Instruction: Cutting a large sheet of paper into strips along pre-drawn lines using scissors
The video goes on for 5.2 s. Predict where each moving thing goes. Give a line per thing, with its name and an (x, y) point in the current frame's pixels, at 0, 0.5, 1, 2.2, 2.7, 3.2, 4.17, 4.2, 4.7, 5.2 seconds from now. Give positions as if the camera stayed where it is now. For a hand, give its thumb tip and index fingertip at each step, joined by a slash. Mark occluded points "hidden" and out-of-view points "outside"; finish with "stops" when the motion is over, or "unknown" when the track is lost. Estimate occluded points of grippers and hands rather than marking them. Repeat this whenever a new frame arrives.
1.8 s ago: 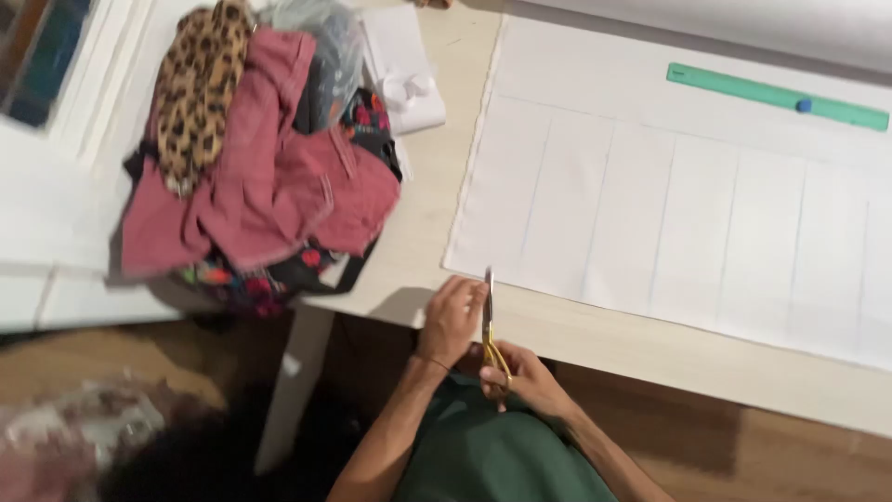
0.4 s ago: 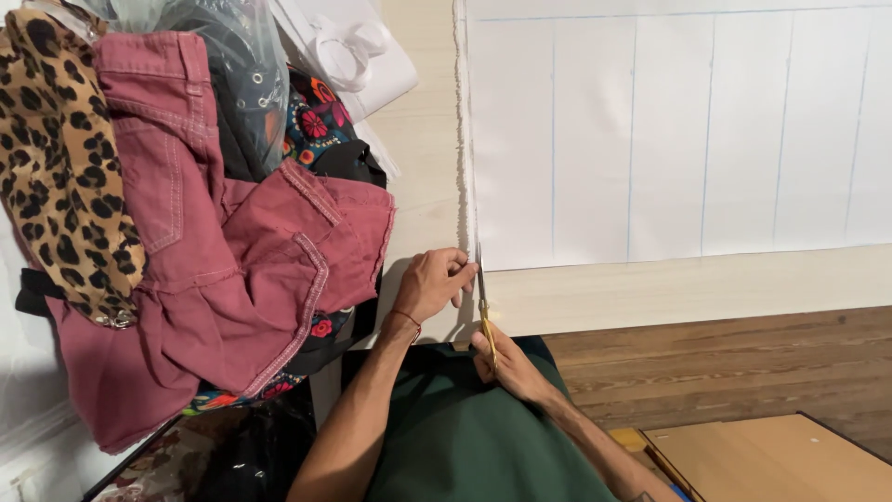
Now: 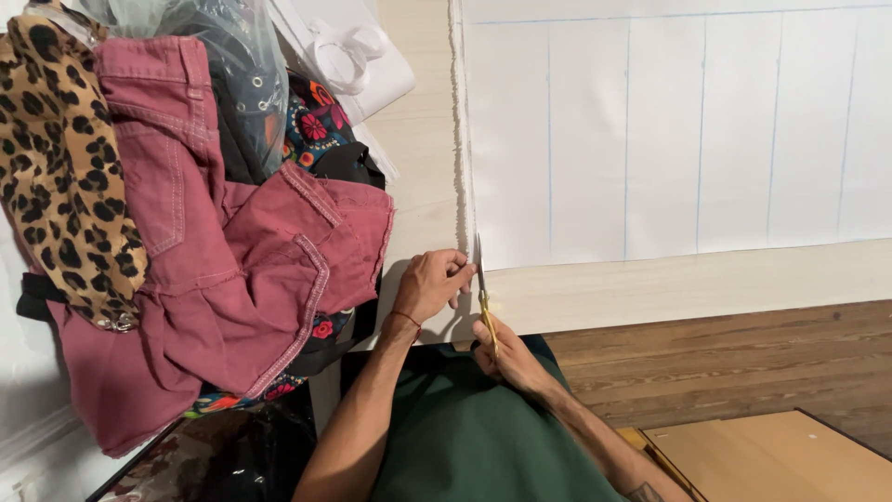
gold-handled scissors: (484, 300) (483, 286) (483, 272) (484, 237) (483, 222) (481, 208) (481, 166) (480, 163) (478, 139) (476, 123)
left hand: (473, 269)/(471, 273) (474, 269)/(470, 272) (472, 268)/(470, 273) (471, 275)/(463, 285) (473, 274)/(464, 279) (475, 272)/(457, 269) (471, 276)/(467, 282) (471, 276)/(466, 281) (473, 276)/(462, 290) (472, 275)/(460, 289)
right hand: (472, 323)/(475, 340) (472, 308)/(477, 328) (473, 289)/(474, 312) (475, 258)/(473, 279) (474, 238)/(474, 263) (467, 227)/(470, 248) (474, 177)/(475, 207) (475, 172)/(475, 203) (468, 156)/(481, 185) (461, 141)/(484, 168)

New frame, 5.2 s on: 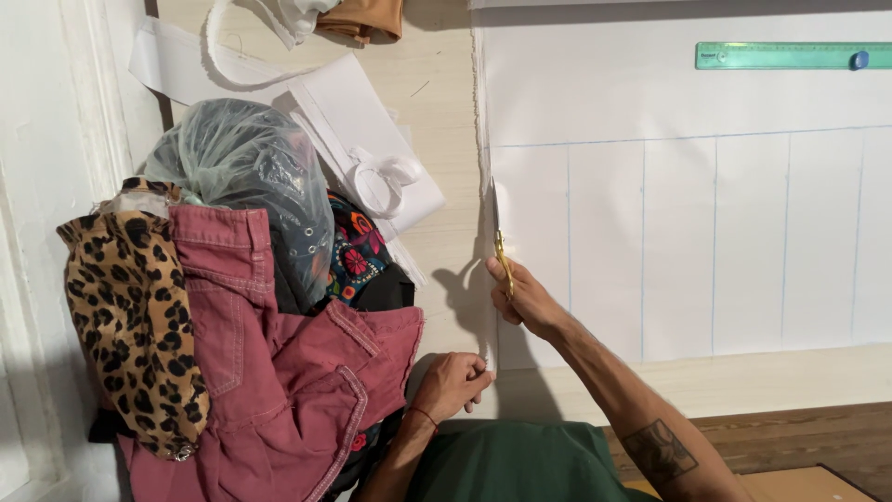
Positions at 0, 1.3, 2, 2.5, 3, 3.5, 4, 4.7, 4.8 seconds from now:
gold-handled scissors: (499, 241) (496, 195) (502, 169) (500, 151) (610, 239) (604, 372) (640, 444) outside outside
narrow white frayed-edge strip: (489, 251) (489, 253) (488, 253) (477, 317) (400, 184) (389, 196) (389, 196) hidden hidden
left hand: (493, 374)/(482, 390) (491, 376)/(481, 391) (492, 374)/(480, 389) (485, 370)/(477, 380) (441, 175)/(428, 185) (512, 303)/(499, 260) (523, 373)/(530, 336) (762, 497)/(793, 469) (779, 479)/(823, 456)
right hand: (486, 260)/(506, 280) (489, 207)/(501, 234) (504, 182)/(515, 205) (509, 161)/(515, 187) (626, 264)/(580, 267) (581, 392)/(586, 409) (610, 454)/(603, 457) outside outside

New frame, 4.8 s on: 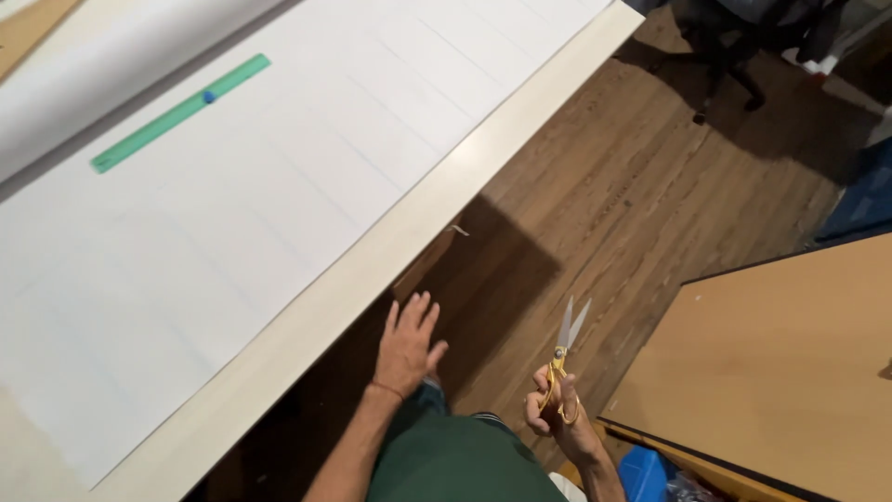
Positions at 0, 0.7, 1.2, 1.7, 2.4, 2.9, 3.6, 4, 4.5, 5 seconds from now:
gold-handled scissors: (560, 360) (668, 127) (627, 54) (617, 37) (619, 38) (614, 41) (614, 37) (611, 34) (612, 26) (608, 26)
left hand: (444, 345)/(438, 304) (584, 132)/(581, 123) (595, 72)/(586, 66) (594, 26)/(588, 19) (597, 1)/(595, 10) outside/(596, 4) outside/(594, 6) outside/(596, 4) outside outside/(594, 5)
right hand: (571, 375)/(545, 395) (663, 132)/(655, 163) (633, 47)/(627, 79) (625, 39)/(634, 56) (630, 38)/(634, 56) (624, 42)/(631, 58) (624, 42)/(635, 52) (620, 38)/(630, 49) (620, 26)/(625, 47) (617, 25)/(617, 49)

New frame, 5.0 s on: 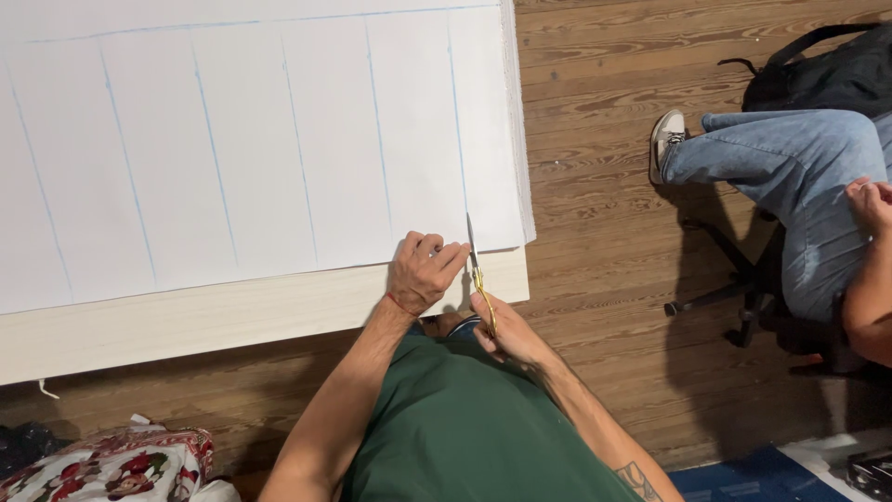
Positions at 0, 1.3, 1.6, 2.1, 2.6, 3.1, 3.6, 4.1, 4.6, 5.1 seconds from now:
gold-handled scissors: (477, 278) (473, 252) (473, 247) (475, 246) (472, 234) (471, 212) (470, 190) (468, 167) (466, 145) (463, 122)
left hand: (466, 251)/(461, 252) (463, 255)/(462, 253) (463, 258)/(457, 259) (452, 266)/(463, 256) (453, 286)/(459, 263) (468, 282)/(455, 269) (476, 281)/(457, 271) (477, 279)/(467, 261) (479, 278)/(474, 249) (480, 278)/(476, 250)
right hand: (475, 293)/(462, 312) (465, 264)/(463, 286) (466, 260)/(459, 283) (469, 247)/(454, 276) (465, 244)/(455, 268) (461, 225)/(456, 249) (460, 204)/(462, 228) (457, 181)/(460, 205) (459, 156)/(457, 184) (457, 131)/(456, 162)

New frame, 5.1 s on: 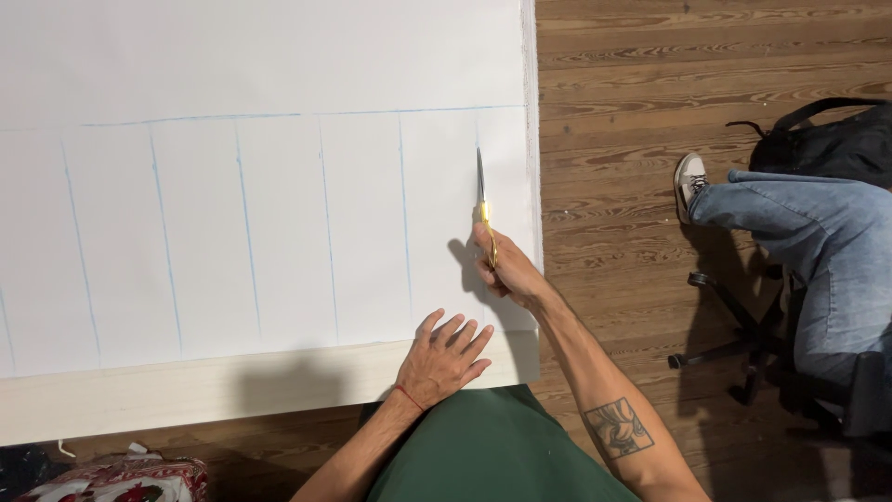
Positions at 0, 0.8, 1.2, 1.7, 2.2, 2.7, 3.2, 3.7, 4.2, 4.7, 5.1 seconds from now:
gold-handled scissors: (484, 211) (482, 169) (481, 152) (496, 191) (659, 258) (612, 151) (579, 104) (574, 95) stops
left hand: (492, 359)/(489, 331) (491, 361)/(489, 328) (489, 361)/(488, 330) (498, 360)/(491, 328) (606, 254)/(587, 255) (647, 178)/(637, 192) (546, 116)/(537, 114) (545, 105)/(544, 112) stops
right hand: (477, 221)/(474, 244) (472, 180)/(486, 210) (472, 160)/(480, 197) (502, 198)/(495, 229) (681, 269)/(634, 279) (624, 162)/(625, 185) (601, 107)/(648, 118) (595, 98)/(605, 120) (606, 95)/(600, 116) (598, 100)/(621, 104) (589, 100)/(609, 103)

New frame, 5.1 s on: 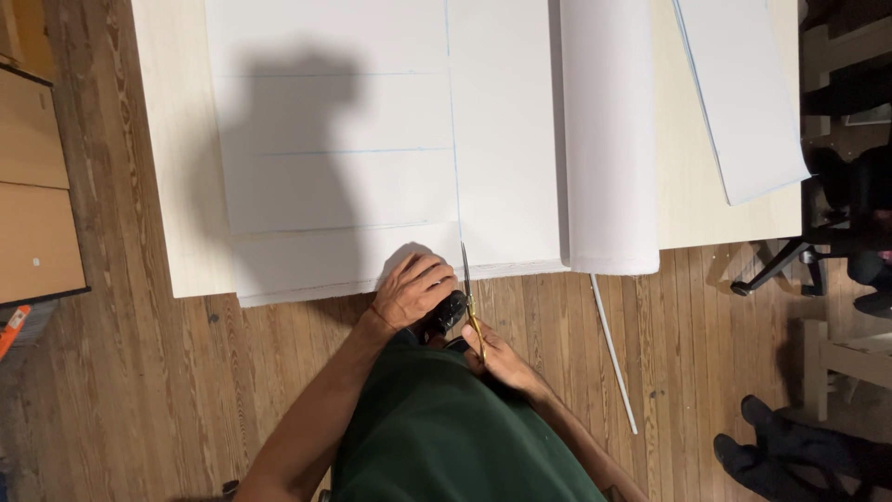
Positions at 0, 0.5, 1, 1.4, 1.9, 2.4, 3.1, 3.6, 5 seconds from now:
gold-handled scissors: (470, 305) (468, 300) (468, 287) (466, 275) (465, 265) (465, 258) (463, 260) (470, 259) (474, 257)
left hand: (454, 284)/(452, 283) (455, 285)/(452, 283) (450, 287)/(451, 284) (452, 287)/(450, 286) (450, 287)/(446, 286) (452, 281)/(443, 281) (443, 256)/(443, 210) stops
right hand: (462, 321)/(462, 343) (458, 318)/(461, 340) (466, 300)/(458, 323) (466, 289)/(457, 315) (463, 276)/(456, 303) (468, 270)/(456, 293) (460, 272)/(448, 293) (471, 272)/(461, 294) (476, 274)/(469, 289)

